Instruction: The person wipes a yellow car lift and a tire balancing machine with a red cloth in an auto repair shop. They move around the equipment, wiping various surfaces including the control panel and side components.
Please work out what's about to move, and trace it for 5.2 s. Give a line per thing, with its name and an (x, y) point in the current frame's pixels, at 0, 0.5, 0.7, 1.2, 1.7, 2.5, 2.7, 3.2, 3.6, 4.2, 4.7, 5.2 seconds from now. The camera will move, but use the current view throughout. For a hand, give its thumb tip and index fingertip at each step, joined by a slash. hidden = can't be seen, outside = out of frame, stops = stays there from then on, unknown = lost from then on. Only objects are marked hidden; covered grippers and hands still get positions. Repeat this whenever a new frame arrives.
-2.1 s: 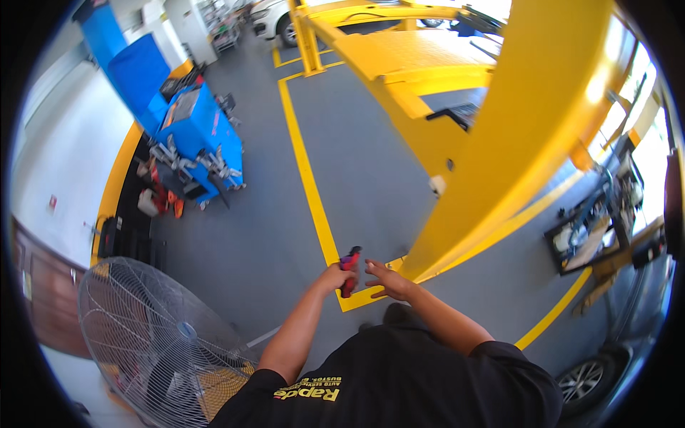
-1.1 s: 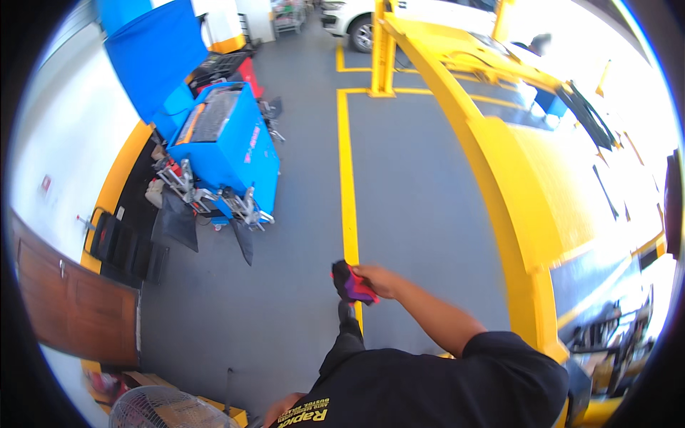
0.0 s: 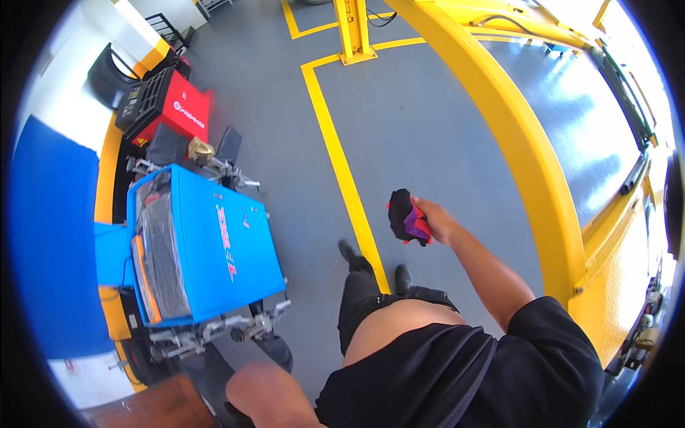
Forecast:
red, black and purple cloth: (409, 217) (398, 159) (386, 141) (337, 59) (299, 43) (218, 37) (199, 46) (184, 45) (193, 54) (152, 74) (141, 106) (140, 113)
left hand: outside/(377, 422) (140, 140)/(169, 89) (164, 62)/(195, 29) (185, 5)/outside (173, 4)/outside (201, 86)/(204, 93) (181, 107)/(187, 107) (197, 85)/(200, 89) (204, 68)/(208, 69) (157, 130)/(160, 135) (150, 128)/(155, 130) (149, 131)/(154, 136)
right hand: (417, 201)/(405, 209) (407, 141)/(396, 149) (392, 126)/(382, 138) (340, 46)/(336, 57) (300, 34)/(295, 44) (216, 30)/(213, 38) (197, 39)/(198, 47) (186, 43)/(185, 49) (194, 53)/(193, 56) (151, 78)/(151, 79) (141, 106)/(138, 108) (139, 113)/(138, 114)

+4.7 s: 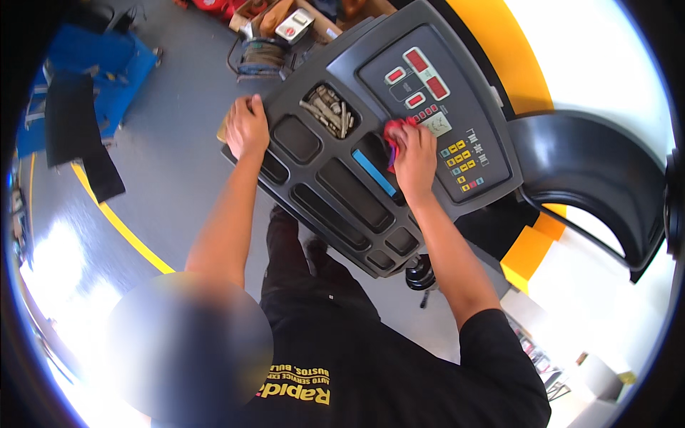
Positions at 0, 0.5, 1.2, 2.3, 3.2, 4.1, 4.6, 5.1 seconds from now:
red, black and purple cloth: (398, 139) (376, 115) (469, 214) (453, 163) (479, 170) (443, 40) (509, 168) (471, 193)
left hand: (256, 98)/(249, 104) (247, 90)/(237, 93) (246, 90)/(237, 92) (249, 93)/(242, 102) (242, 94)/(236, 99) (238, 93)/(233, 98) (222, 83)/(215, 86) (214, 79)/(208, 81)
right hand: (397, 140)/(405, 129) (382, 114)/(391, 111) (476, 202)/(485, 197) (433, 161)/(435, 156) (459, 172)/(475, 153) (412, 19)/(428, 13) (518, 160)/(517, 153) (483, 193)/(479, 181)

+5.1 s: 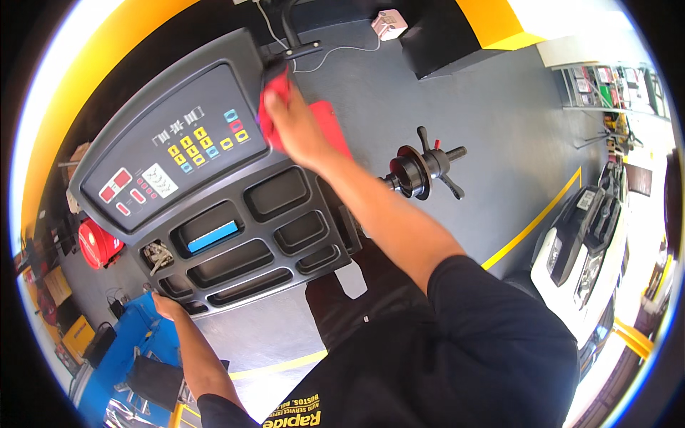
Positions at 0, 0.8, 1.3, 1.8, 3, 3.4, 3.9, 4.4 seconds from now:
red, black and purple cloth: (274, 109) (339, 176) (302, 148) (199, 178) (274, 183) (268, 192) (288, 192) (262, 373)
wooden-handled brush: hidden hidden hidden hidden hidden hidden (438, 292) (358, 332)
left hand: (152, 291)/(156, 290) (155, 284)/(161, 282) (156, 280)/(166, 280) (154, 280)/(160, 279) (294, 180)/(277, 173) (281, 193)/(270, 185) (305, 212)/(290, 191) (297, 403)/(290, 368)
right hand: (265, 101)/(272, 82) (328, 167)/(336, 151) (276, 161)/(279, 151) (203, 210)/(201, 199) (428, 277)/(426, 275) (421, 284)/(419, 289) (451, 296)/(442, 288) (411, 349)/(370, 328)

